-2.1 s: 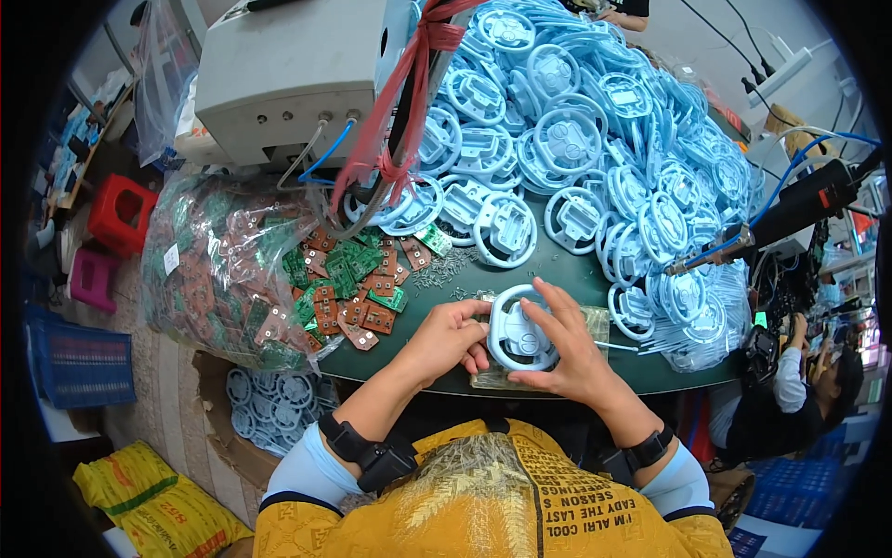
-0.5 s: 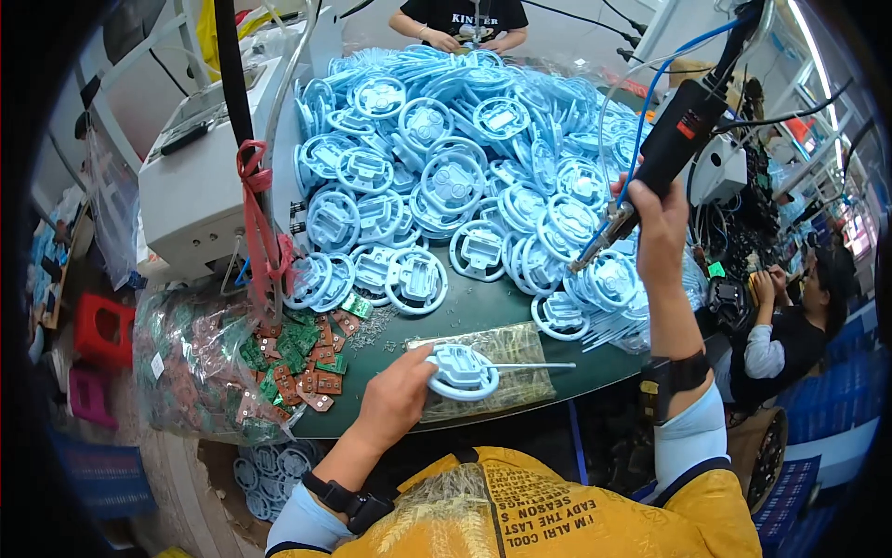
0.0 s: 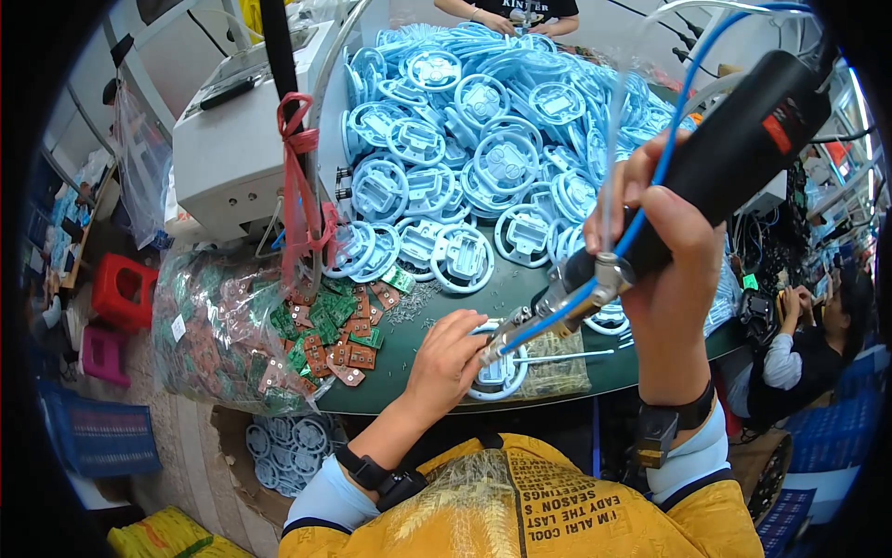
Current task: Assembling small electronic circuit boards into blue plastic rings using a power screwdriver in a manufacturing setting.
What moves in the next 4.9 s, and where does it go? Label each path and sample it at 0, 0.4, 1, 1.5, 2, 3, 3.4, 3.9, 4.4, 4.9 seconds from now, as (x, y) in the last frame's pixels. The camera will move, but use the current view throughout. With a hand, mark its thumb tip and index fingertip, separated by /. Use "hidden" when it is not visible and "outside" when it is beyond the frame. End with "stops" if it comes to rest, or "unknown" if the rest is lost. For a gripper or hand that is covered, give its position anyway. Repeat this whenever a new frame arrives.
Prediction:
black power screwdriver: (697, 188) (741, 180) (609, 168) (637, 154) (545, 173) (689, 192) (674, 226) (743, 250) (728, 263) (774, 227)
left hand: (484, 355)/(482, 329) (482, 383)/(469, 326) unknown
right hand: (662, 186)/(656, 127) (706, 170)/(717, 118) (567, 171)/(575, 135) (572, 162)/(582, 105) (486, 210)/(505, 161) (598, 203)/(626, 162) (574, 250)/(620, 197) (639, 269)/(657, 209) (619, 283)/(645, 234) (744, 201)/(744, 143)

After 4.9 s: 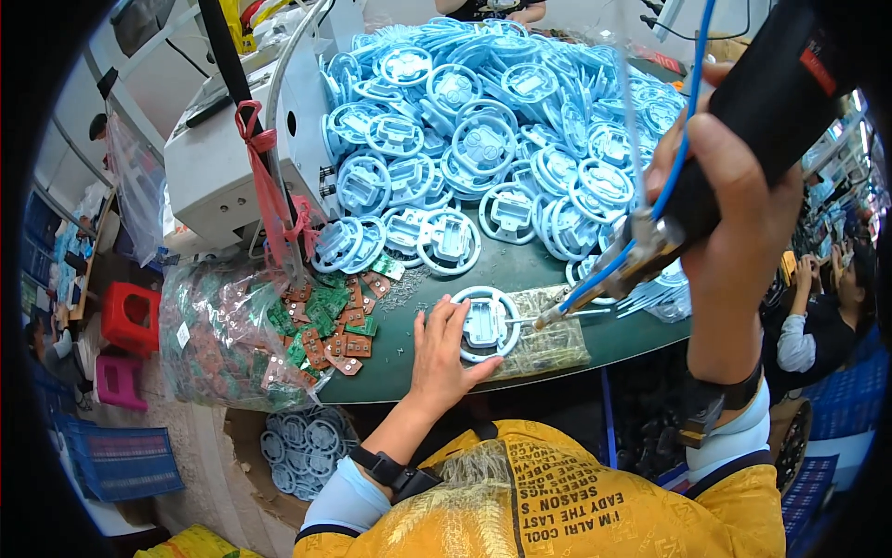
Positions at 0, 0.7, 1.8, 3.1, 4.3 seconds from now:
black power screwdriver: (739, 146) (676, 158) (645, 171) (665, 176) (654, 173)
left hand: (492, 363)/(466, 305) (488, 363)/(468, 335) (487, 373)/(468, 316) (485, 371)/(465, 330) (490, 367)/(477, 314)
right hand: (694, 120)/(690, 69) (583, 169)/(589, 109) (521, 217)/(540, 155) (532, 212)/(554, 140) (514, 222)/(534, 158)

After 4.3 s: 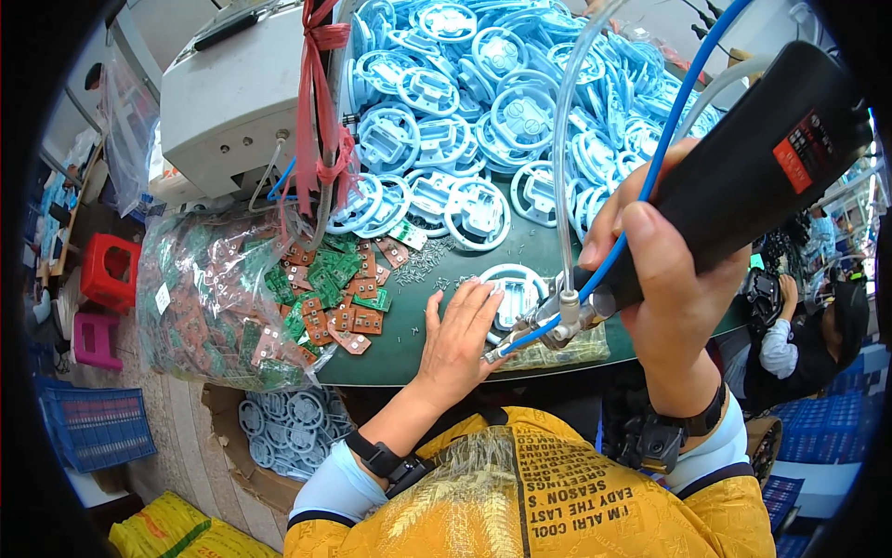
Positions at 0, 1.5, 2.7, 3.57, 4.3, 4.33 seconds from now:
blue plastic ring assembly with antenna: (511, 303) (503, 311) (504, 312) (469, 299) (507, 291) (510, 291)
black power screwdriver: (725, 188) (792, 173) (746, 144) (754, 129) stops
left hand: (507, 354)/(504, 298) (525, 353)/(535, 300) (508, 364)/(529, 305) (457, 329)/(453, 277) (501, 313)/(488, 285) (506, 308)/(491, 289)
right hand: (634, 214)/(657, 150) (750, 169)/(750, 116) (711, 133)/(735, 120) (526, 321)/(542, 314) (525, 340)/(540, 323) (521, 344)/(539, 323)

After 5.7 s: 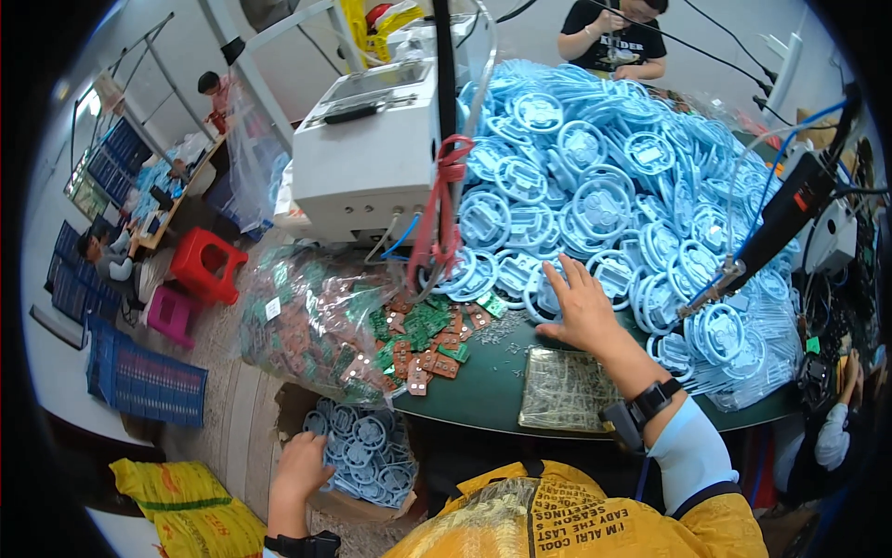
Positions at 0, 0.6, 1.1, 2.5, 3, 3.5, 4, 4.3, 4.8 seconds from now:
blue plastic ring shell: (553, 293) (598, 376) (599, 388) (585, 385) stops
small brown circuit board: hidden (452, 349) (544, 391) (578, 385) stops
left hand: (333, 472)/(326, 443) (449, 363)/(446, 348) (531, 390)/(543, 384) (575, 392)/(581, 382) (572, 393)/(578, 384) (573, 393)/(578, 383) (566, 406)/(580, 381) (562, 409)/(574, 382) (568, 430)/(576, 381)
right hand: (547, 325)/(550, 264) (620, 361)/(615, 360) (622, 381)/(626, 371) (588, 429)/(585, 409) (586, 430)/(583, 413) (586, 431)/(585, 414) (676, 408)/(680, 385) (702, 395)/(704, 395) (694, 398)/(694, 395)

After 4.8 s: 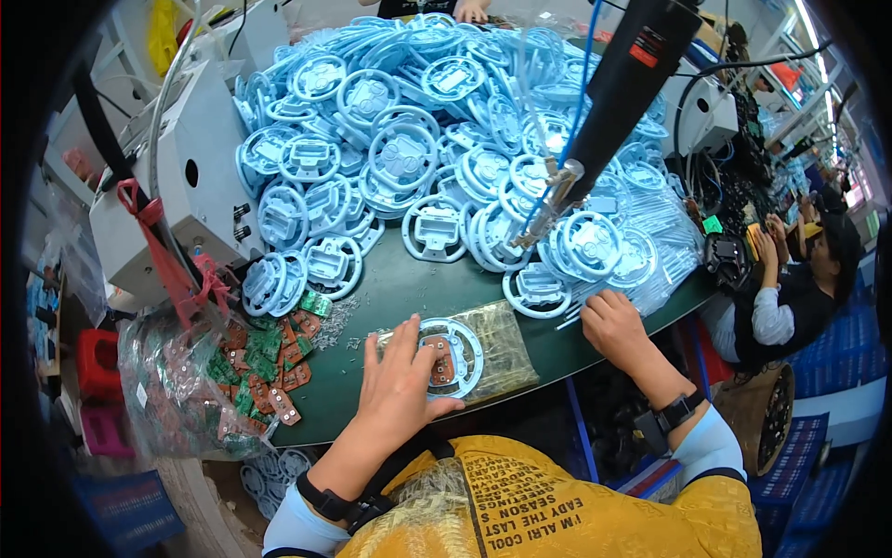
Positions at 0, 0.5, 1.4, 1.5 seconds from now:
thin blue plastic antenna rod: (591, 308) (526, 349) (517, 347) (514, 348)
right hand: (589, 321)/(588, 318) (513, 356)/(510, 348) (497, 360)/(501, 352) (496, 361)/(499, 353)

